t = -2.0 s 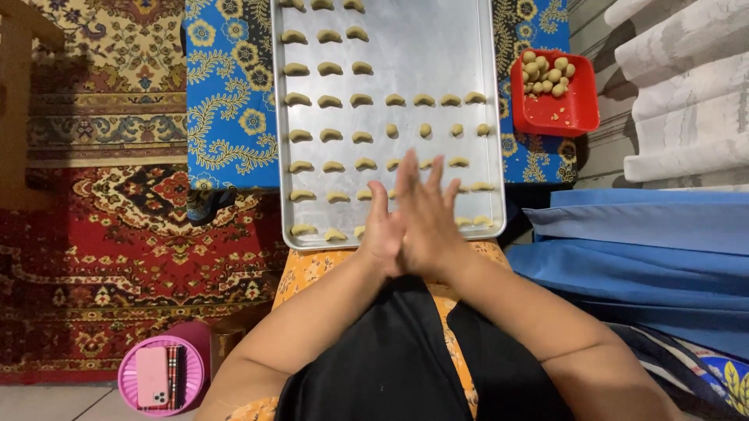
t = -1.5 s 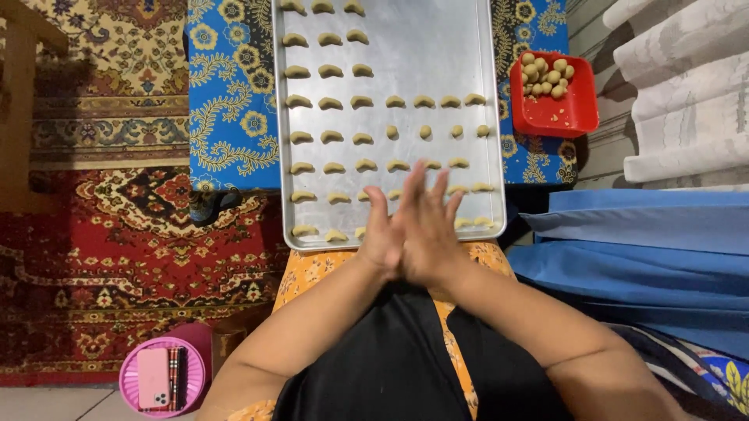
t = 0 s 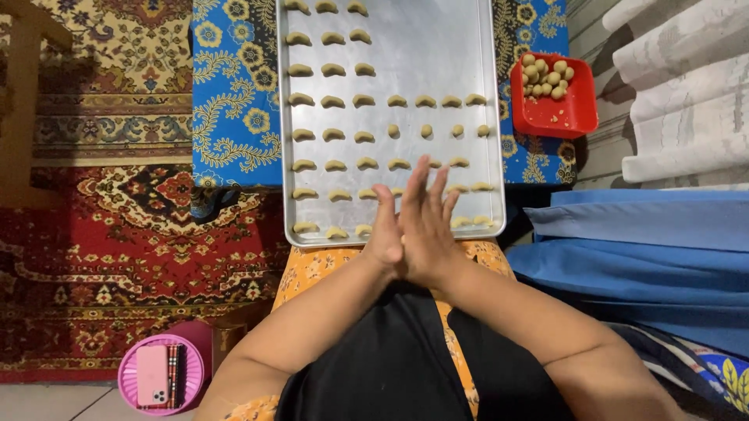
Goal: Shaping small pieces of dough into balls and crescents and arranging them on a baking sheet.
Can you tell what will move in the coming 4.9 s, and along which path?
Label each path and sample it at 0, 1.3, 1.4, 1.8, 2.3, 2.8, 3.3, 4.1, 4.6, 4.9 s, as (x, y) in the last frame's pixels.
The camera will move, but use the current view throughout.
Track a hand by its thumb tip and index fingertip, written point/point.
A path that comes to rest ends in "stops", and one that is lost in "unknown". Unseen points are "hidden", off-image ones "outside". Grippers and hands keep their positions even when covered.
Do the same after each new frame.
small piece of dough: hidden (412, 225) (412, 227) (434, 204) (457, 181) (475, 163) (473, 158) (441, 190) (415, 218) (412, 224)
left hand: (371, 168)/(436, 168) (359, 183)/(421, 178) (363, 181)/(415, 179) (419, 191)/(421, 188) (415, 187)/(426, 192) (414, 177)/(414, 182) (416, 177)/(415, 182) (416, 168)/(433, 175) (390, 175)/(442, 186) (385, 181)/(432, 192)
right hand: (381, 258)/(417, 168) (407, 242)/(414, 211) (409, 238)/(410, 217) (423, 233)/(420, 228) (422, 230)/(417, 229) (477, 167)/(480, 160) (474, 161)/(478, 154) (426, 212)/(425, 204) (422, 217)/(423, 195) (417, 232)/(412, 213)

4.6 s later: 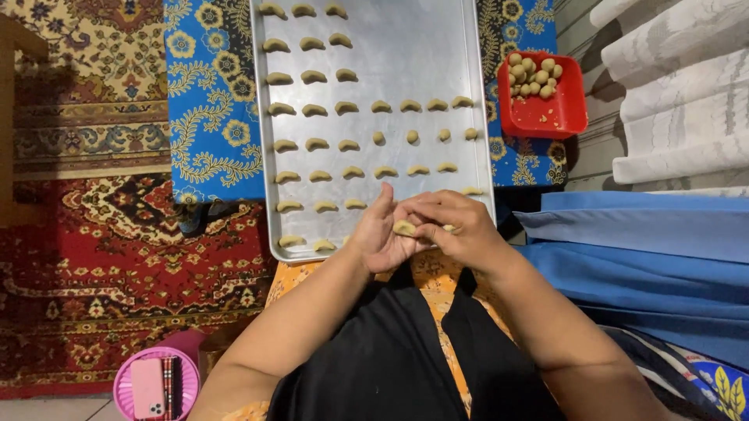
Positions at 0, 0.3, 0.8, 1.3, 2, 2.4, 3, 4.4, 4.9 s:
left hand: (380, 183)/(433, 192) (375, 189)/(424, 199) (375, 190)/(403, 197) (370, 189)/(425, 184) (384, 190)/(424, 193) (367, 186)/(432, 193) (362, 195)/(404, 199) (364, 188)/(429, 186) (361, 188)/(414, 178)
right hand: (411, 229)/(411, 207) (405, 245)/(400, 225) (395, 244)/(390, 238) (414, 225)/(405, 172) (385, 208)/(412, 154) (469, 192)/(420, 150) (390, 240)/(386, 231) (379, 230)/(415, 149) (393, 244)/(398, 220)

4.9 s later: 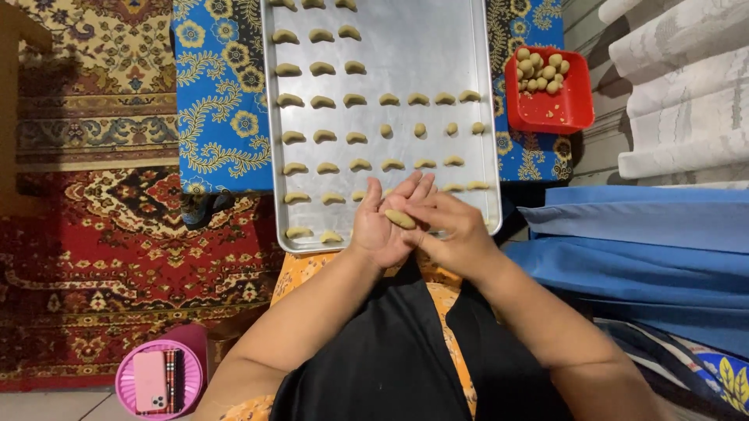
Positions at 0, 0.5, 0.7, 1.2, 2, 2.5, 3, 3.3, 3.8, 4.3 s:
left hand: (365, 180)/(418, 171) (382, 184)/(418, 178) (382, 191)/(416, 188) (360, 178)/(403, 184) (365, 176)/(443, 177) (360, 179)/(433, 183) (360, 180)/(426, 179) (364, 182)/(427, 191) (371, 170)/(399, 151) (367, 173)/(445, 168)
right hand: (399, 235)/(403, 210) (401, 231)/(398, 224) (397, 235)/(392, 228) (375, 281)/(378, 191) (385, 214)/(413, 153) (392, 230)/(425, 139) (408, 239)/(411, 211) (403, 240)/(398, 233) (372, 244)/(375, 176) (392, 211)/(439, 142)

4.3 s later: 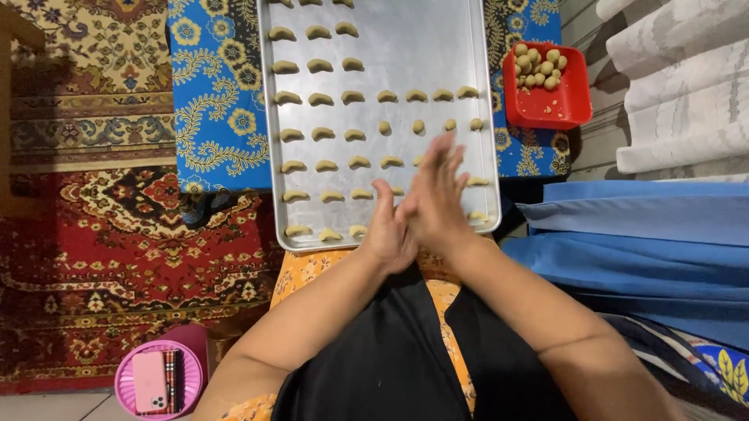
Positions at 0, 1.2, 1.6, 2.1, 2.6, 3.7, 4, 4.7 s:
small piece of dough: hidden hidden hidden hidden (403, 213) (453, 183) (479, 151) (476, 151)
left hand: (367, 169)/(445, 164) (364, 177)/(430, 175) (371, 175)/(417, 141) (357, 158)/(437, 125) (352, 179)/(424, 168) (413, 172)/(409, 176) (408, 174)/(405, 178) (430, 187)/(422, 171)
right hand: (391, 207)/(439, 138) (395, 204)/(415, 137) (413, 188)/(435, 126) (385, 207)/(427, 127) (406, 213)/(406, 174) (449, 193)/(448, 186) (471, 158)/(476, 152) (470, 165)/(474, 155)

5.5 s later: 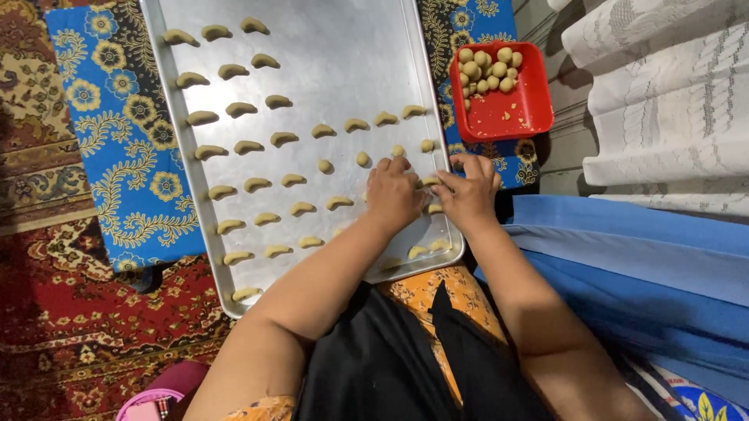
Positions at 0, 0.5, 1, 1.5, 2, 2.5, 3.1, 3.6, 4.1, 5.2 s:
small piece of dough: (427, 145) (427, 145) (427, 145) (427, 145) (429, 143) (349, 248) hidden hidden hidden hidden
left hand: (420, 195)/(413, 186) (425, 186)/(417, 185) (405, 204)/(402, 191) (409, 201)/(410, 188) (412, 206)/(408, 179) (334, 189)/(387, 190) outside/(250, 315) (278, 283)/(356, 226) (272, 277)/(356, 226) (284, 298)/(355, 232)
right hand: (435, 189)/(437, 177) (429, 184)/(433, 180) (428, 191)/(426, 173) (422, 189)/(419, 178) (432, 154)/(424, 144) (348, 252)/(349, 235) (302, 306)/(326, 198) (313, 297)/(364, 194) (320, 392)/(316, 287) (326, 305)/(382, 198)

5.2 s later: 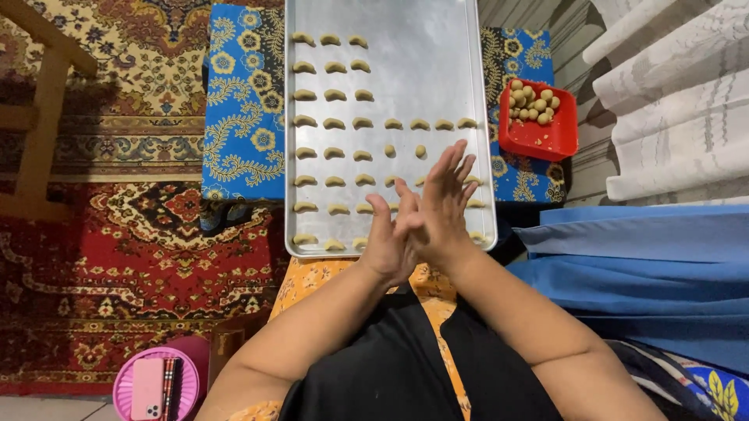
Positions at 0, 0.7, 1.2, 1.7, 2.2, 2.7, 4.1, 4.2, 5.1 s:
small piece of dough: hidden hidden (400, 224) (429, 193) (451, 171) (468, 154) (469, 147) stops
left hand: (363, 207)/(415, 181) (360, 181)/(422, 164) (355, 190)/(420, 181) (413, 193)/(417, 175) (399, 178)/(394, 176) (397, 173)/(394, 175) (318, 189)/(364, 182) (309, 185)/(352, 188) (269, 172)/(356, 151)
right hand: (399, 211)/(449, 145) (383, 224)/(430, 153) (408, 236)/(416, 201) (419, 233)/(417, 231) (434, 200)/(437, 198) (469, 157)/(470, 152) (332, 218)/(329, 170) (328, 232)/(329, 174) (303, 286)/(324, 187)

